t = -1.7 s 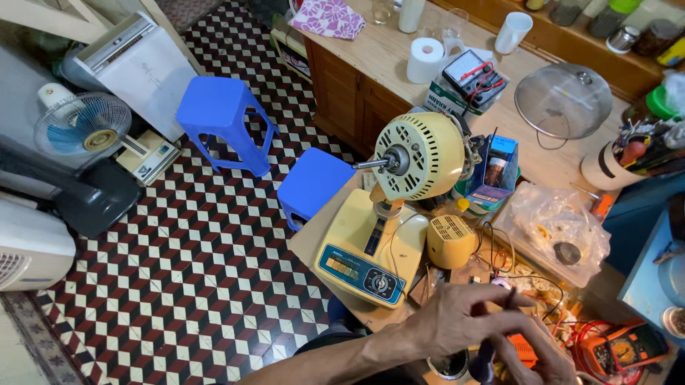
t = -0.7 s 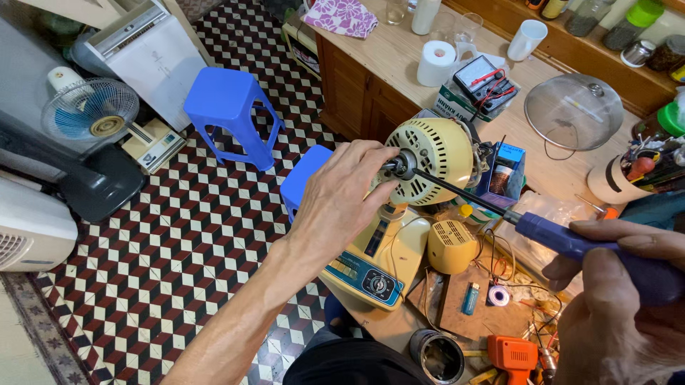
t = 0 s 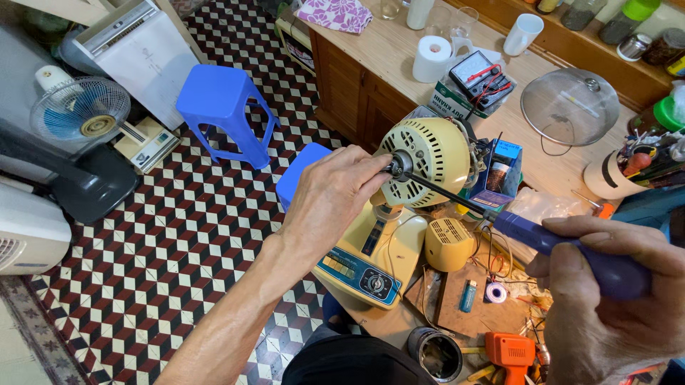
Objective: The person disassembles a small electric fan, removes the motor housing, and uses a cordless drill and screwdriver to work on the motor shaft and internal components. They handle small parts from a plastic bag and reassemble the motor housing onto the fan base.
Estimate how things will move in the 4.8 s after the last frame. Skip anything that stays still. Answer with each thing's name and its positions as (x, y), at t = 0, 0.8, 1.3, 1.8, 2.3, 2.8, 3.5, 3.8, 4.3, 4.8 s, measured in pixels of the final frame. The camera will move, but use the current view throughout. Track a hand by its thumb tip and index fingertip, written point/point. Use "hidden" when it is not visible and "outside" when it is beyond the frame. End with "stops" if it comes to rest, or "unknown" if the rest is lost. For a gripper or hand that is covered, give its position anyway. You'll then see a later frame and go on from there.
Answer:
purple-handled screwdriver: (524, 230) (512, 225) (522, 210) (525, 207) (534, 194) (543, 191) stops
right hand: (570, 249)/(601, 244) (548, 241)/(584, 245) (559, 243)/(606, 188) (542, 229)/(584, 196) (555, 204)/(597, 179) (588, 187)/(612, 153) (567, 206)/(621, 179) (577, 206)/(618, 179) (582, 192)/(611, 177) (582, 214)/(618, 179)

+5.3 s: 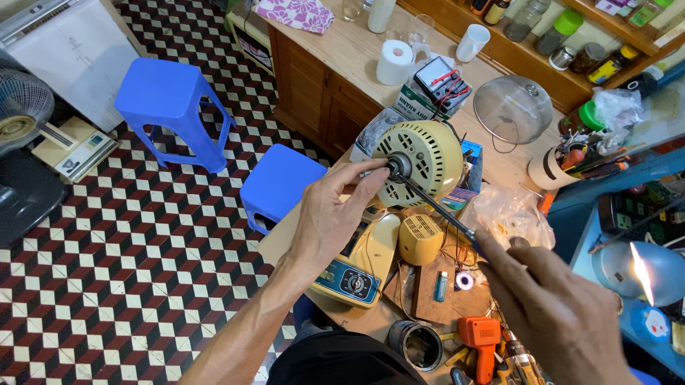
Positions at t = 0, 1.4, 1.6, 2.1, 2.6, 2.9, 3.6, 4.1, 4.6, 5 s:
purple-handled screwdriver: (467, 232) (403, 262) (403, 267) (393, 270) (393, 265) (402, 259) (389, 265) (384, 259) (381, 262) (382, 266)
left hand: (381, 178)/(385, 165) (373, 175)/(378, 168) (370, 175)/(375, 169) (365, 177)/(369, 173) (365, 177)/(370, 173) (365, 179)/(369, 171) (361, 174)/(370, 171) (357, 169)/(365, 168) (356, 171)/(364, 170) (355, 171)/(365, 174)
right hand: (491, 274)/(487, 238) (402, 276)/(406, 252) (416, 269)/(390, 266) (410, 272)/(385, 285) (409, 273)/(386, 280) (396, 272)/(401, 251) (384, 281)/(386, 259) (381, 271)/(372, 253) (386, 270)/(365, 264) (389, 270)/(364, 267)

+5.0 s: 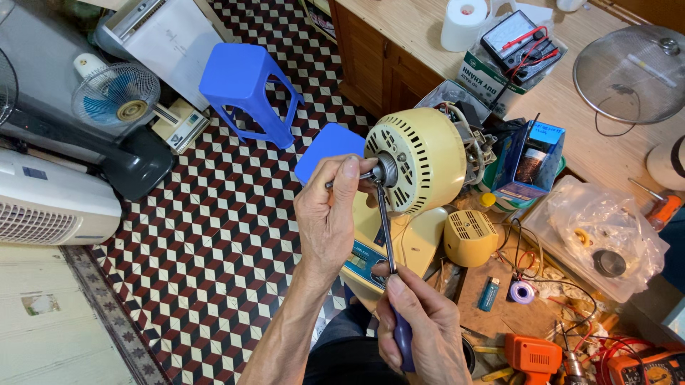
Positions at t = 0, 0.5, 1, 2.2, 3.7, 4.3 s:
purple-handled screwdriver: (393, 274) (373, 288) (409, 303) (504, 331) (496, 302) hidden
left hand: (351, 166)/(371, 169) (348, 193)/(360, 187) (359, 205)/(366, 186) (349, 168)/(337, 205) (470, 327)/(484, 319) (577, 294)/(587, 288)
right hand: (398, 282)/(375, 272) (393, 321)/(369, 300) (417, 333)/(399, 314) (505, 320)/(496, 322) outside (556, 314)/(573, 305)

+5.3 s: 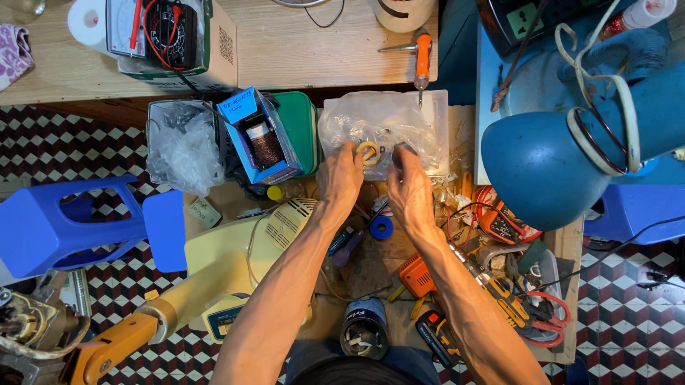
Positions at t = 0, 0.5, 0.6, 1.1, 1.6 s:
yellow plastic ring: (367, 153) (364, 147) (358, 140) stops
left hand: (361, 154)/(354, 143) (355, 141)/(347, 139) (349, 135)/(343, 133) (352, 150)/(343, 146) (364, 171)/(356, 161)
right hand: (394, 165)/(397, 147) (392, 136)/(391, 125) (388, 132)/(392, 145) (396, 136)/(395, 135) (387, 149)/(386, 150)

